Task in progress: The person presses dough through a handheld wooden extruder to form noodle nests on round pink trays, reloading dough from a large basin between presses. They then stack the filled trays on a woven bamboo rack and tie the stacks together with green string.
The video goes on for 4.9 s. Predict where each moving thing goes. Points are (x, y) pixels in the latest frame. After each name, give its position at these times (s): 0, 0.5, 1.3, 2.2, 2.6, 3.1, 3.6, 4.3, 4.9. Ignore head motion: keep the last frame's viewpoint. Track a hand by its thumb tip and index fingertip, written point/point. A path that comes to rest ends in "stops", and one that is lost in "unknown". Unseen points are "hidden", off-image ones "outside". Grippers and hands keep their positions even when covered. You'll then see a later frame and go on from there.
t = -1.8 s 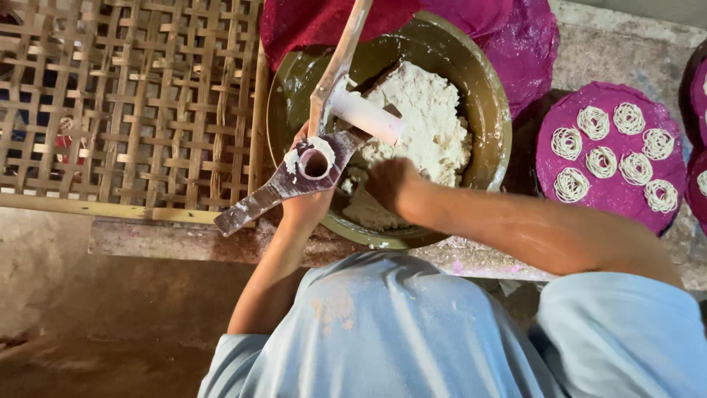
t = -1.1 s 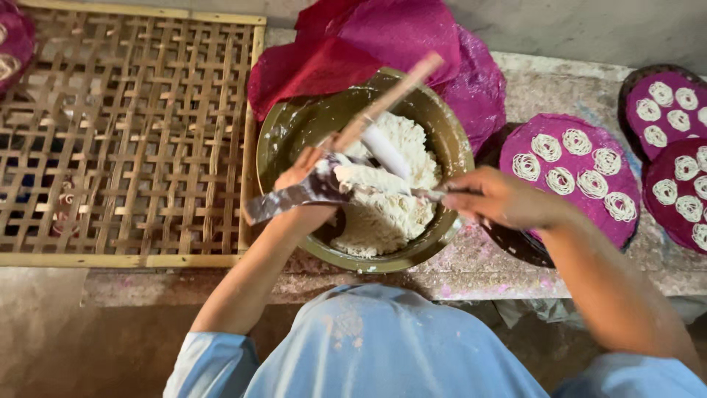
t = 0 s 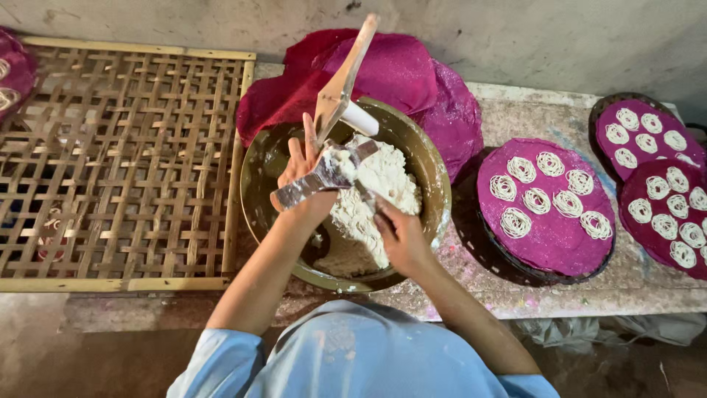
wooden noodle press: (334, 155) (340, 179) (263, 131) (420, 259) (518, 218) (640, 234) (614, 212) (622, 196) (639, 202)
thin dough spatula: (368, 196) (461, 191) (381, 189) (325, 196) stops
left hand: (330, 172)/(320, 123) (349, 203)/(347, 162) (287, 155)/(283, 142) (425, 290)/(435, 262) (513, 274)/(520, 247) (595, 169)/(604, 176) (560, 152)/(572, 161) (567, 141)/(587, 149) (552, 199)/(545, 184)
right hand: (375, 216)/(375, 192) (391, 205)/(386, 203) (413, 197)/(400, 184) (469, 287)/(470, 263) (620, 282)/(550, 272) (684, 266)/(647, 296) (649, 242)/(644, 279) (661, 229)/(653, 256) (675, 237)/(651, 260)

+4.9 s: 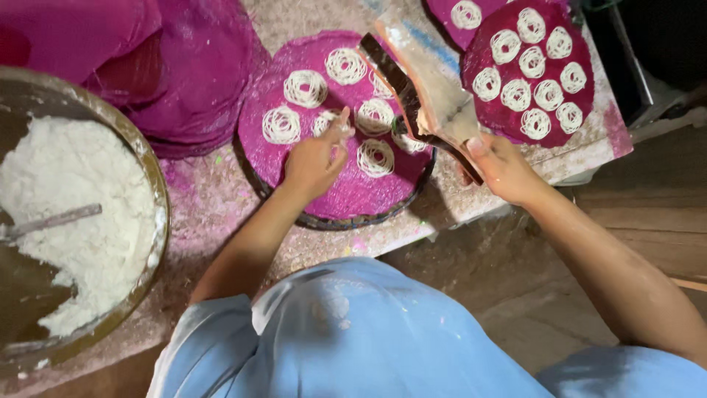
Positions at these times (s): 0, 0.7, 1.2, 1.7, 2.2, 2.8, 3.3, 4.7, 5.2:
wooden noodle press: (431, 102) (359, 163) (365, 149) (375, 131) (304, 55) (154, 63) stops
pink mesh sheet with raw noodle nests: (337, 125) (337, 125) (337, 125) (337, 125) (337, 125) (337, 125) (340, 129) (519, 134) (498, 130)
left hand: (342, 123)/(345, 98) (249, 112)/(281, 128) (261, 102)/(288, 117) (319, 129)/(346, 143) (264, 158)/(255, 127) (246, 180)/(232, 161) (255, 147)/(241, 136) (486, 78)/(474, 69) (512, 144)/(513, 124)
right hand: (470, 140)/(460, 169) (400, 179)/(421, 210) (406, 163)/(427, 194) (416, 157)/(428, 181) (342, 104)/(339, 101) (237, 80)/(245, 51) (418, 105)/(423, 93) (610, 138)/(607, 139) (579, 198)/(589, 189)

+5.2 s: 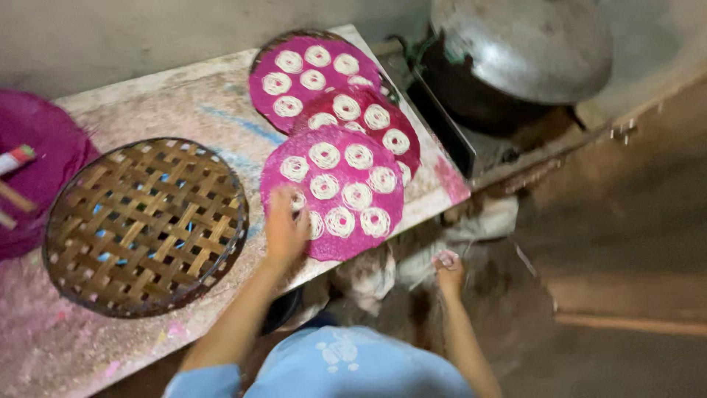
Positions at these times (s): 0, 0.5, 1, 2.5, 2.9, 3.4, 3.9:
metal pot lid with red handle: (521, 39) (521, 39) (521, 39) (636, 4) (588, 30) (587, 40) (614, 28)
left hand: (305, 204)/(297, 186) (363, 224)/(367, 211) (374, 187)/(375, 175) (442, 185)/(439, 174) (449, 179)/(440, 168) (447, 179)/(438, 170) (419, 99)/(422, 97)
right hand: (431, 246)/(438, 236) (447, 268)/(445, 266) (539, 41)/(539, 28) outside outside outside (687, 9)/(676, 13)

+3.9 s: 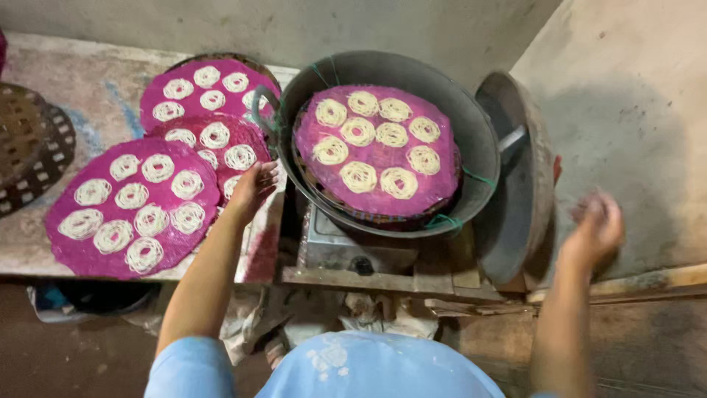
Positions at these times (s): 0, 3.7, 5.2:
pink mesh sheet with steamed noodle nests: (376, 149) outside outside
round woven bamboo tray: (365, 217) outside outside
steamer tray with green string handles: (376, 223) outside outside
right hand: (598, 196)/(590, 196) outside outside

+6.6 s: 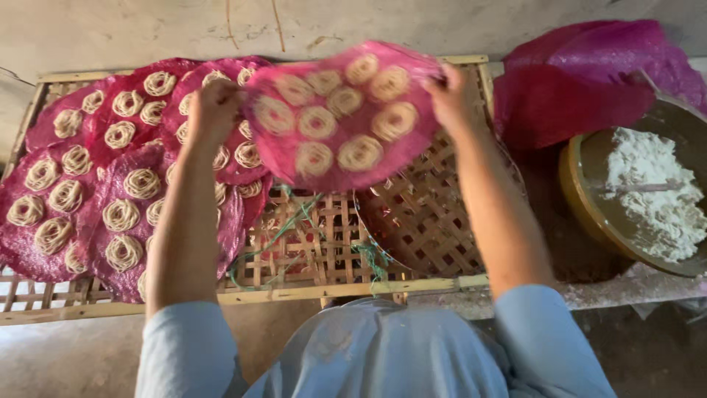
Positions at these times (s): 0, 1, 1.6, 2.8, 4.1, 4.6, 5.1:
pink mesh sheet with steamed noodle nests: (340, 114) (307, 100) stops
round woven bamboo tray: (436, 199) (533, 155) (657, 138) stops
red mesh sheet with steamed noodle nests: hidden (451, 192) (451, 192) (451, 192) (435, 187) (256, 176) (256, 175)
round woven bamboo tray: hidden hidden hidden hidden (476, 266) (476, 266) (429, 194)
orange plastic cup: hidden (390, 233) (393, 231) (541, 250) hidden hidden hidden
magenta plastic cup: hidden (502, 205) (502, 205) (548, 254) hidden (564, 257) (564, 257)
left hand: (249, 88)/(251, 83) (385, 171)/(386, 149) (392, 230)/(378, 196) (434, 233)/(431, 193) (363, 174)/(349, 159) (197, 176)/(203, 178) (350, 208)/(348, 186)
right hand: (418, 73)/(423, 66) (629, 217)/(623, 218) (525, 198)/(559, 178) (519, 253)/(553, 234) (490, 146)/(498, 143) (434, 167)/(448, 147) (512, 196)/(516, 195)

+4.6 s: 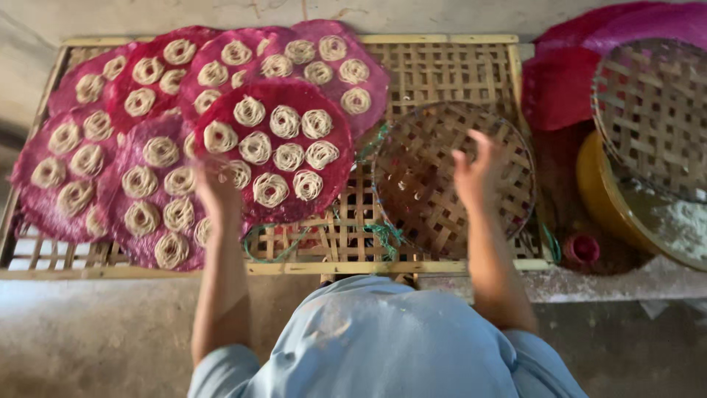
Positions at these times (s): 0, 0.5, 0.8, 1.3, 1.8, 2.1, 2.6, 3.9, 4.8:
round woven bamboo tray: (453, 180) (447, 176) (542, 131) (702, 127) stops
crimson mesh sheet with steamed noodle nests: hidden hidden (463, 180) (463, 180) (463, 180) (463, 180) (463, 180) (462, 177) (447, 178)
yellow plastic cup: hidden hidden (447, 112) (443, 113) (420, 160) (410, 226) (584, 247) stops
green plastic cup: hidden hidden hidden (531, 184) (543, 186) (499, 206) (592, 249) (599, 248) (599, 248)
left hand: (217, 145)/(223, 147) (365, 187)/(365, 164) (422, 144)/(428, 111) (457, 128)/(445, 89) (432, 177)/(433, 149) (407, 245)/(416, 206) (429, 206)/(419, 168) (405, 148)/(394, 135) (385, 171)/(375, 162)
right hand: (454, 148)/(471, 128) (533, 183)/(537, 182) (652, 184)/(666, 183) (657, 192)/(688, 190) (548, 169)/(553, 159) (509, 202)/(505, 189) (565, 240)/(605, 234) (523, 178)/(533, 175) (507, 166)/(524, 161)

